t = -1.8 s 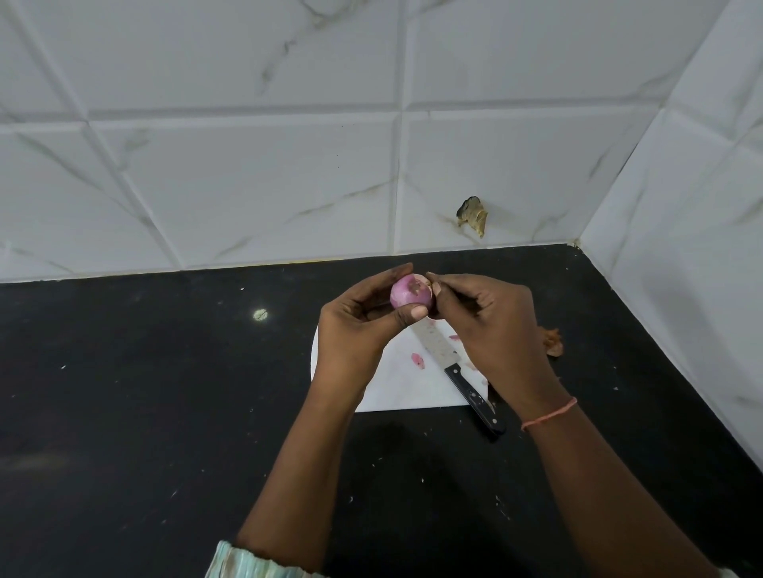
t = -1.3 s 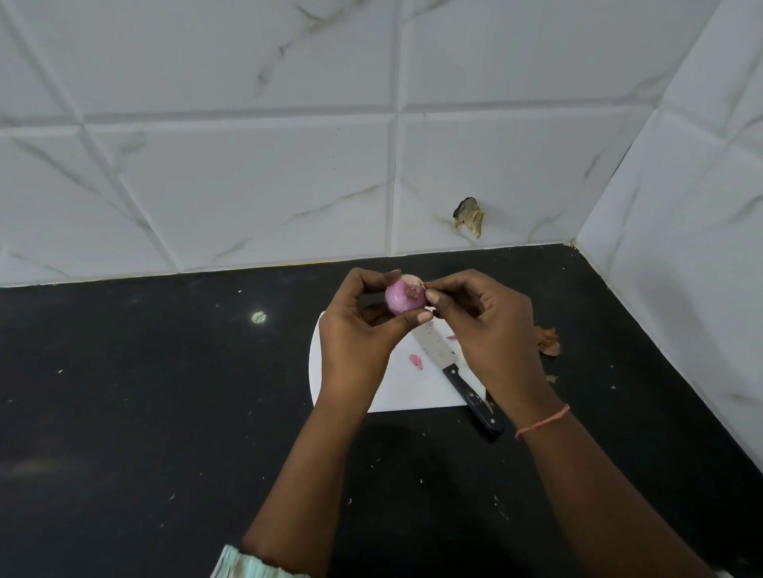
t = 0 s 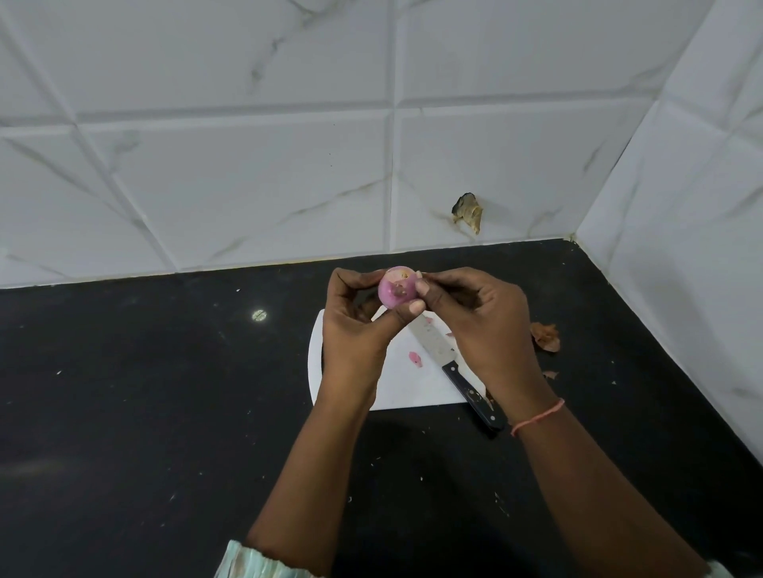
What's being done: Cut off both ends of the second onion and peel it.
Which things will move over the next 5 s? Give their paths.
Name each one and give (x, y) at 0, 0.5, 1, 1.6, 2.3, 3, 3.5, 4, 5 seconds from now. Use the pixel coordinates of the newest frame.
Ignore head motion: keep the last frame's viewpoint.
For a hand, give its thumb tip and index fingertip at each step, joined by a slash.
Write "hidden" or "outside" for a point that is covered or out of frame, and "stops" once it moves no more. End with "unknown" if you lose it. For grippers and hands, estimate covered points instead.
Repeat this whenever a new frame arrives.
left hand: (426, 309)/(382, 283) (387, 282)/(416, 286) (384, 286)/(406, 288) (401, 291)/(404, 286) (404, 307)/(390, 284) (401, 291)/(393, 276) (399, 299)/(395, 280) (384, 284)/(417, 290) (413, 299)/(409, 277)
right hand: (423, 283)/(422, 273) (430, 278)/(421, 276) (453, 279)/(446, 279) (464, 289)/(469, 275) (422, 291)/(427, 283) (427, 290)/(430, 280) (426, 292)/(431, 291) (423, 302)/(425, 303) (432, 295)/(435, 280)

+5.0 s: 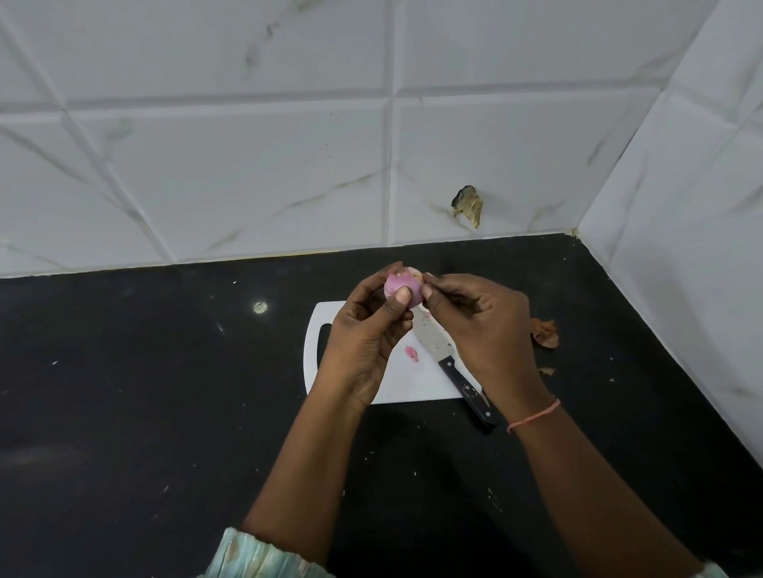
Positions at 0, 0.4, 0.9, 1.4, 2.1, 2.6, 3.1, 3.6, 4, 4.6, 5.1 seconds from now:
small pink onion: (404, 287) (406, 289) (402, 293) (398, 299) (392, 297) (390, 297) (393, 290) (394, 290) (392, 290) (390, 296) (387, 294)
left hand: (406, 294)/(403, 271) (415, 302)/(405, 270) (417, 315)/(400, 272) (409, 319)/(396, 275) (410, 317)/(390, 278) (409, 317)/(390, 278) (390, 303)/(383, 279) (387, 298)/(387, 282) (397, 303)/(394, 273) (400, 312)/(392, 274) (393, 306)/(385, 269)
right hand: (427, 290)/(429, 275) (426, 286)/(432, 279) (423, 291)/(428, 287) (423, 293)/(424, 296) (419, 296)/(417, 287) (419, 297)/(415, 285) (430, 292)/(432, 282) (421, 289)/(418, 277) (412, 293)/(415, 274) (418, 292)/(414, 289) (423, 282)/(419, 272)

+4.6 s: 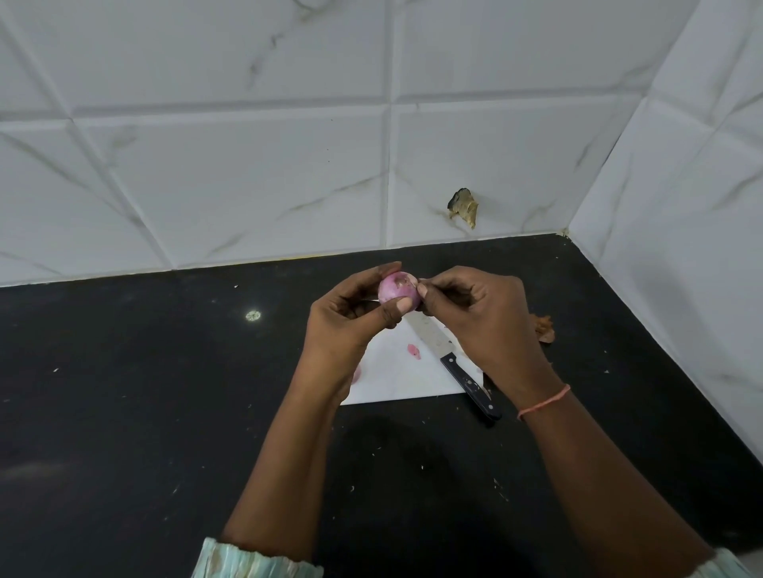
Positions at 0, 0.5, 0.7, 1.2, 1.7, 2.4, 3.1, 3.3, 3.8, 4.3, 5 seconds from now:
left hand: (409, 305)/(399, 270) (402, 300)/(392, 265) (402, 300)/(391, 263) (401, 297)/(390, 260) (406, 300)/(391, 262) (406, 301)/(386, 270) (398, 285)/(389, 263) (387, 286)/(392, 261) (389, 286)/(398, 265) (386, 279)/(398, 263) (378, 288)/(397, 263)
right hand: (425, 287)/(421, 283) (430, 276)/(425, 267) (417, 283)/(414, 272) (413, 278)/(410, 271) (418, 282)/(416, 274) (418, 282)/(419, 272) (464, 278)/(456, 268) (463, 279)/(468, 270) (413, 282)/(413, 270) (411, 288)/(415, 266) (448, 262)/(425, 268)

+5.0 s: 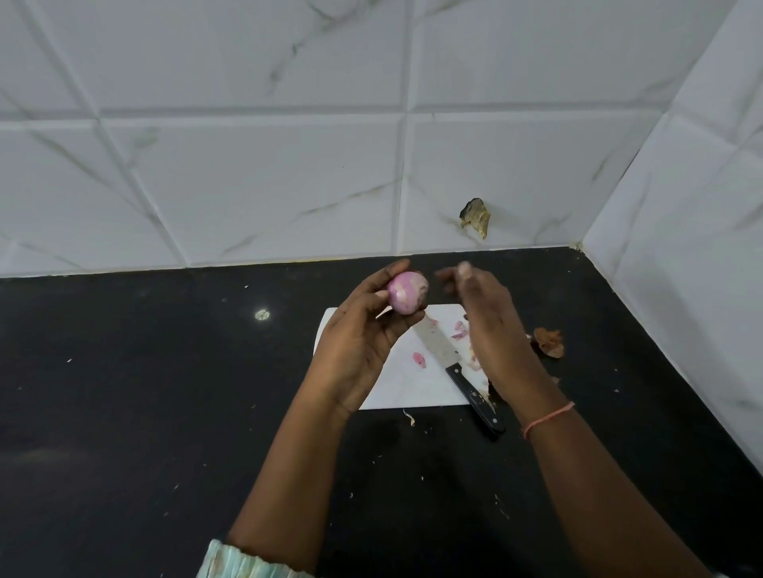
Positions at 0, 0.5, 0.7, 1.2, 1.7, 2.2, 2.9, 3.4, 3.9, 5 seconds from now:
small pink onion: (408, 292) (412, 293) (414, 300) (404, 308) (408, 315) (422, 325) (423, 323) (439, 315) (425, 312) (425, 309)
left hand: (385, 296)/(406, 272) (385, 280)/(426, 290) (392, 288)/(429, 298) (381, 292)/(425, 299) (400, 310)/(426, 321) (408, 301)/(442, 343) (430, 320)/(450, 339) (424, 300)/(456, 348) (413, 304)/(459, 315) (406, 281)/(454, 327)
right hand: (457, 273)/(433, 277) (404, 301)/(418, 272) (408, 299)/(415, 274) (425, 292)/(415, 283) (487, 283)/(447, 298) (436, 292)/(421, 298) (462, 287)/(443, 285) (454, 285)/(433, 296) (431, 313)/(434, 291) (453, 373)/(473, 369)

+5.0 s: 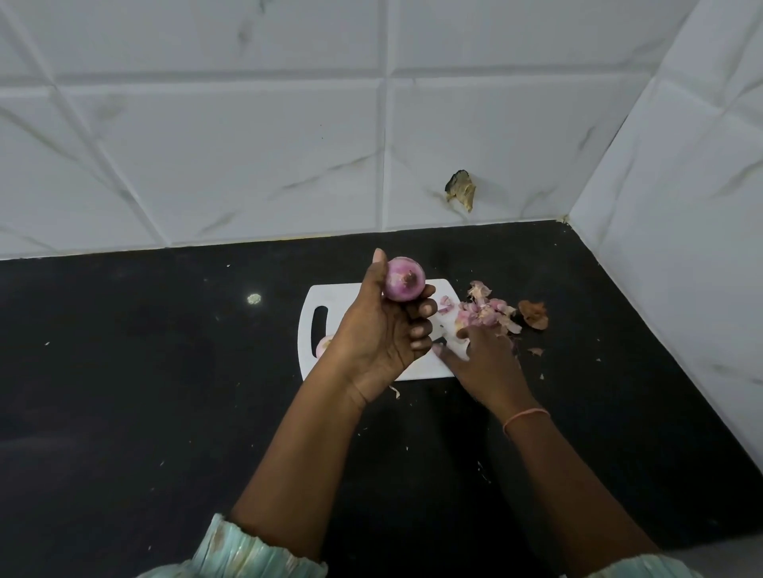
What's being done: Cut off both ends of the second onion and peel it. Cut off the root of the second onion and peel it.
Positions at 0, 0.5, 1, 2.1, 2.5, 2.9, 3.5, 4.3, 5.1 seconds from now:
small pink onion: (403, 279) (408, 302) (391, 325) (399, 331) (396, 330) (399, 330) (400, 331) (401, 335) (351, 304)
black-handled kitchen knife: (440, 342) (455, 342) (453, 354) (435, 349) (431, 347) (427, 343) (433, 354) (427, 359) (458, 341)
left hand: (384, 252)/(433, 297) (410, 302)/(402, 292) (404, 338)/(388, 313) (402, 338)/(394, 318) (404, 338)/(392, 319) (404, 340)/(394, 322) (405, 342)/(394, 326) (408, 344)/(393, 332) (337, 295)/(356, 283)
right hand: (436, 346)/(458, 342) (452, 344)/(461, 350) (444, 358)/(451, 372) (433, 351)/(443, 360) (430, 354)/(440, 359) (431, 351)/(440, 360) (429, 361)/(439, 367) (425, 362)/(434, 367) (466, 365)/(467, 335)

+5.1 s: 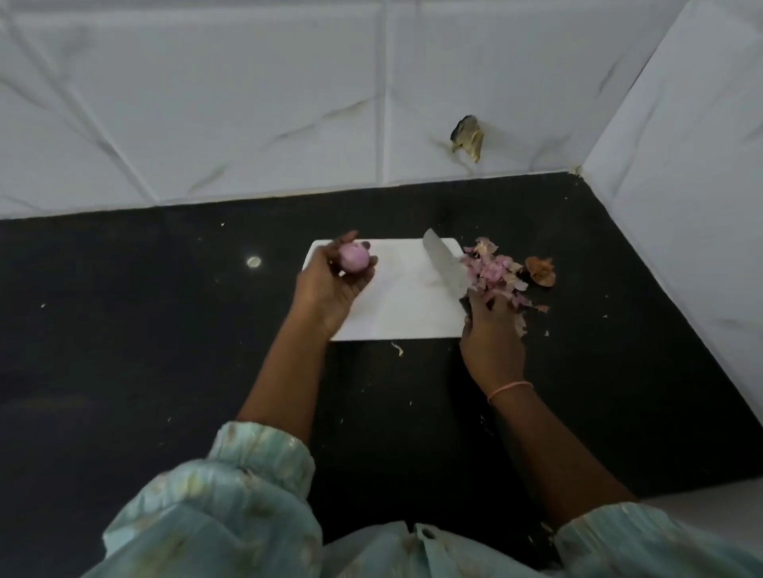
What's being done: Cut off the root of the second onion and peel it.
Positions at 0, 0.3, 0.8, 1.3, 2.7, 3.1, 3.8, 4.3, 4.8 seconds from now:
small pink onion: (353, 257) (303, 291) (313, 309) (340, 304) (359, 260) (364, 253) hidden hidden hidden
larger pale pink onion: (333, 305) (333, 305) (338, 303) (363, 277) (393, 225) (397, 226) (388, 236) (386, 237) (376, 237)
left hand: (338, 250)/(357, 237) (326, 290)/(317, 276) (353, 313)/(332, 288) (353, 267)/(368, 287) (372, 271)/(360, 254) (363, 226)/(367, 217) (367, 208)/(407, 222) (377, 208)/(404, 225) (357, 208)/(397, 221)
right hand: (471, 321)/(473, 291) (392, 340)/(404, 341) (481, 315)/(477, 313) (397, 284)/(400, 249) (381, 239)/(398, 211) (376, 236)/(411, 211) (405, 228)/(413, 216) (403, 227)/(408, 229) (409, 234)/(413, 221)

